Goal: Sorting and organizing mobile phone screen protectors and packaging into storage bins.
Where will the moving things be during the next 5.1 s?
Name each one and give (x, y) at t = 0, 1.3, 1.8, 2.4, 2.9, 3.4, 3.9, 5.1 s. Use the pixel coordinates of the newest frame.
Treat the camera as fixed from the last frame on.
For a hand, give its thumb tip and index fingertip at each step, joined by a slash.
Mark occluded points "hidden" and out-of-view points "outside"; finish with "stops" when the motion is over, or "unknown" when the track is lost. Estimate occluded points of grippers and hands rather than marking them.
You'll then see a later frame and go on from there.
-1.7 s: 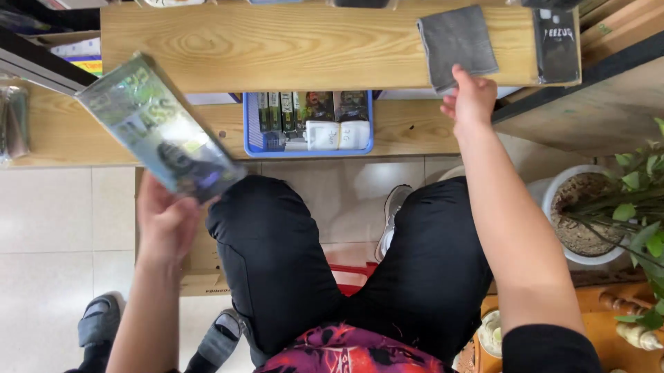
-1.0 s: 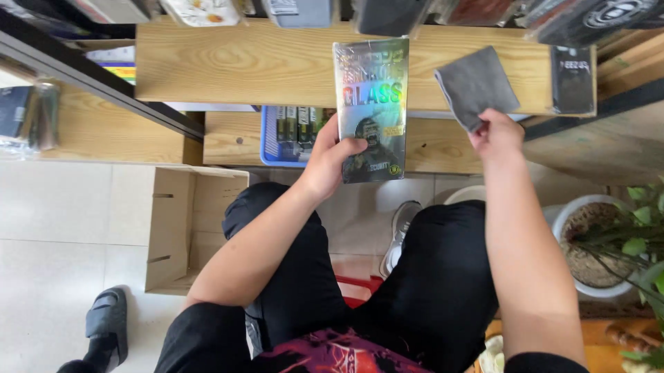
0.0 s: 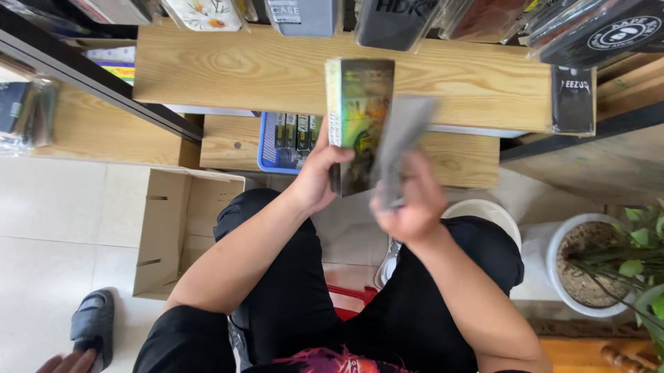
holographic screen protector box: (360, 122) (346, 123) (372, 159) (353, 143) (346, 127) (358, 157) (337, 123) (348, 121)
grey cleaning cloth: (402, 145) (333, 189) (409, 103) (367, 133) (401, 136) (372, 122) (379, 147) (354, 132)
left hand: (356, 154)/(348, 100) (314, 122)/(362, 131) (356, 148)/(367, 125) (344, 140)/(367, 136) (327, 114)/(347, 102) (350, 146)/(370, 131) (324, 121)/(353, 114) (332, 128)/(364, 122)
right hand: (378, 185)/(392, 164) (317, 221)/(307, 183) (430, 89)/(407, 86) (347, 170)/(351, 120) (401, 167)/(388, 114) (370, 148)/(376, 92) (370, 194)/(362, 140) (340, 165)/(337, 119)

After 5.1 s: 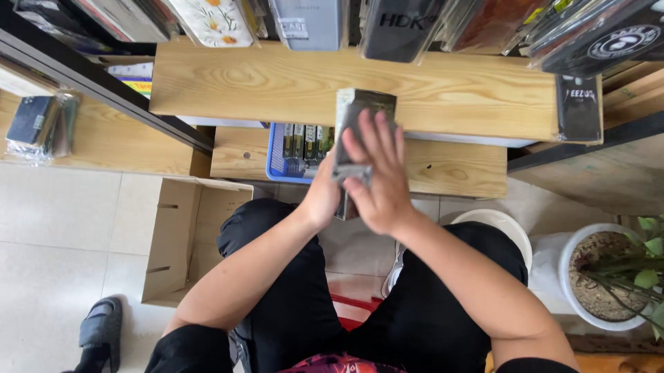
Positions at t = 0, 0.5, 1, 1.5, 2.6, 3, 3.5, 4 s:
holographic screen protector box: (355, 130) (381, 157) (377, 175) (389, 171) (385, 173) (381, 164) (341, 126) (369, 176)
grey cleaning cloth: (361, 140) (452, 117) (410, 153) (420, 143) (416, 153) (437, 136) (343, 192) (389, 121)
left hand: (339, 137)/(371, 131) (365, 170)/(377, 129) (374, 189)/(384, 144) (375, 183)/(385, 141) (368, 181)/(388, 144) (354, 172)/(380, 143) (304, 131)/(346, 137) (362, 173)/(377, 158)
right hand: (348, 172)/(345, 127) (483, 112)/(457, 100) (430, 205)/(392, 150) (437, 160)/(404, 122) (432, 185)/(399, 134) (450, 114)/(411, 128) (321, 240)/(307, 196) (386, 148)/(395, 101)

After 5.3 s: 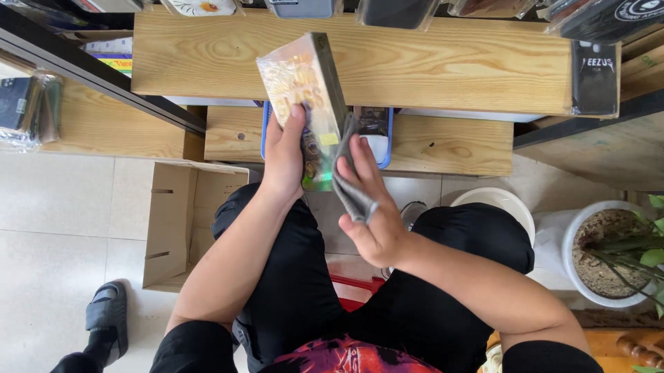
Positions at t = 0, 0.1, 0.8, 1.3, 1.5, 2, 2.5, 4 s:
holographic screen protector box: (307, 109) (329, 126) (317, 118) (379, 154) (335, 122) (374, 164) (300, 115) (300, 259)
grey cleaning cloth: (351, 176) (367, 161) (360, 158) (422, 97) (400, 159) (409, 100) (356, 183) (351, 339)
left hand: (294, 104)/(304, 98) (329, 121)/(331, 110) (313, 111)/(314, 100) (371, 148)/(362, 127) (325, 111)/(325, 102) (372, 163)/(361, 141) (297, 112)/(268, 84) (279, 263)/(266, 232)
right hand: (341, 216)/(341, 158) (352, 196)/(354, 136) (356, 195)/(351, 141) (442, 126)/(435, 70) (412, 166)/(397, 120) (424, 136)/(426, 68) (352, 201)/(344, 150) (354, 367)/(338, 291)

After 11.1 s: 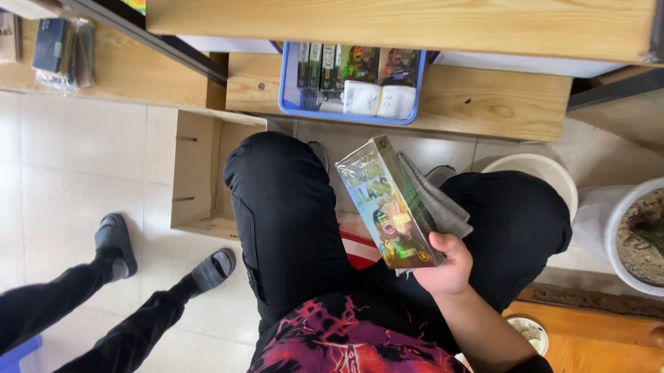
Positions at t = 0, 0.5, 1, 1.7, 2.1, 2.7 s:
holographic screen protector box: (390, 205) (401, 210) (403, 210) (305, 216) (274, 222) (236, 231)
grey cleaning cloth: (440, 205) (455, 208) (458, 211) (311, 269) (252, 276) (251, 305)
right hand: (434, 244)/(413, 219) (450, 241)/(417, 220) (454, 245)/(426, 218) (298, 318)/(288, 272) (257, 330)/(233, 292) outside/(225, 333)

